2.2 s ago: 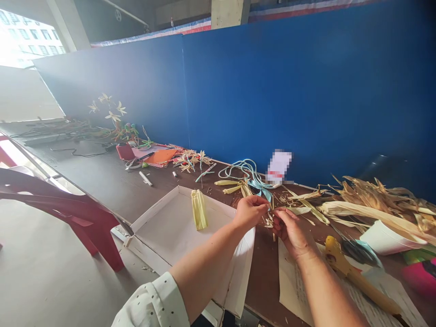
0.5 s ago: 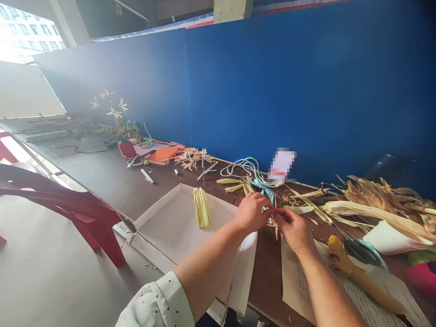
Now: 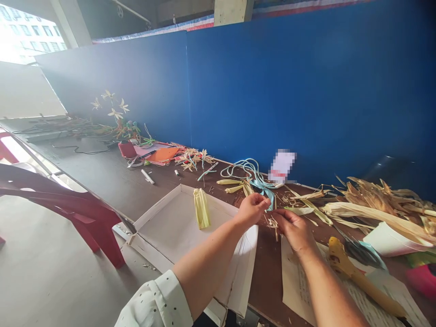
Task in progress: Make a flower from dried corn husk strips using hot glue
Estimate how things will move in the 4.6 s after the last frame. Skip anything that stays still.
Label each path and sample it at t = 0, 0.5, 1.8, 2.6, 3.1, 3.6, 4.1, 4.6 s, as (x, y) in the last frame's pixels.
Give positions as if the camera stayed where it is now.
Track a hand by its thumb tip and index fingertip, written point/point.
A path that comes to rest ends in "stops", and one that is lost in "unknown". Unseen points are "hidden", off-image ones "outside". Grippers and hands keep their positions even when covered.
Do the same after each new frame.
left hand: (270, 199)/(268, 205) (273, 207)/(270, 210) (269, 200)/(265, 205) (270, 201)/(265, 206) (268, 199)/(265, 202) (273, 203)/(271, 205) (279, 209)/(276, 211) (278, 212)/(276, 212)

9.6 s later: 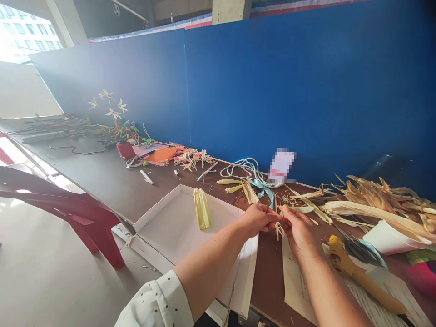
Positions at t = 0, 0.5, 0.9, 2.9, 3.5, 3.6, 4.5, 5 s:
small corn husk flower sprig: (279, 223) (280, 222) (278, 222) (295, 217) (295, 218) (294, 217) stops
left hand: (286, 217)/(277, 219) (287, 217)/(277, 217) (285, 217)/(276, 217) (306, 217)/(295, 214) (304, 215)/(293, 216) (301, 212)/(292, 214) (302, 216)/(293, 217) (301, 217)/(296, 218)
right hand: (281, 205)/(281, 207) (287, 202)/(280, 203) (281, 205)/(280, 209) (302, 204)/(304, 210) (301, 204)/(303, 208) (300, 204)/(302, 208) (297, 205)/(296, 208) (296, 205)/(295, 209)

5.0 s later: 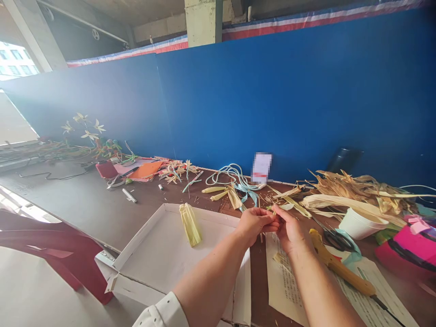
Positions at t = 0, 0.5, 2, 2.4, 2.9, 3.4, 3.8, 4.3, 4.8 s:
yellow hot glue gun: (332, 263) (332, 263) hidden (321, 239) (306, 241) stops
right hand: (273, 205)/(274, 208) (290, 198)/(286, 196) unknown

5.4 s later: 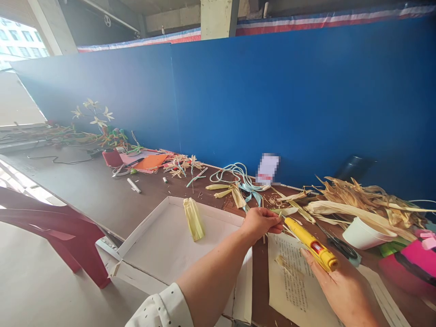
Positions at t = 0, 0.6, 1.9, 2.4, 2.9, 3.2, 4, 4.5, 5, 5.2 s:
yellow hot glue gun: (313, 244) (315, 244) hidden hidden hidden (353, 274) stops
left hand: (285, 217)/(280, 219) (286, 217)/(280, 220) (282, 214)/(277, 217) (280, 215)/(275, 217) (276, 212)/(272, 213) (273, 209)/(269, 210) (275, 208)/(271, 211) (276, 210)/(273, 212) stops

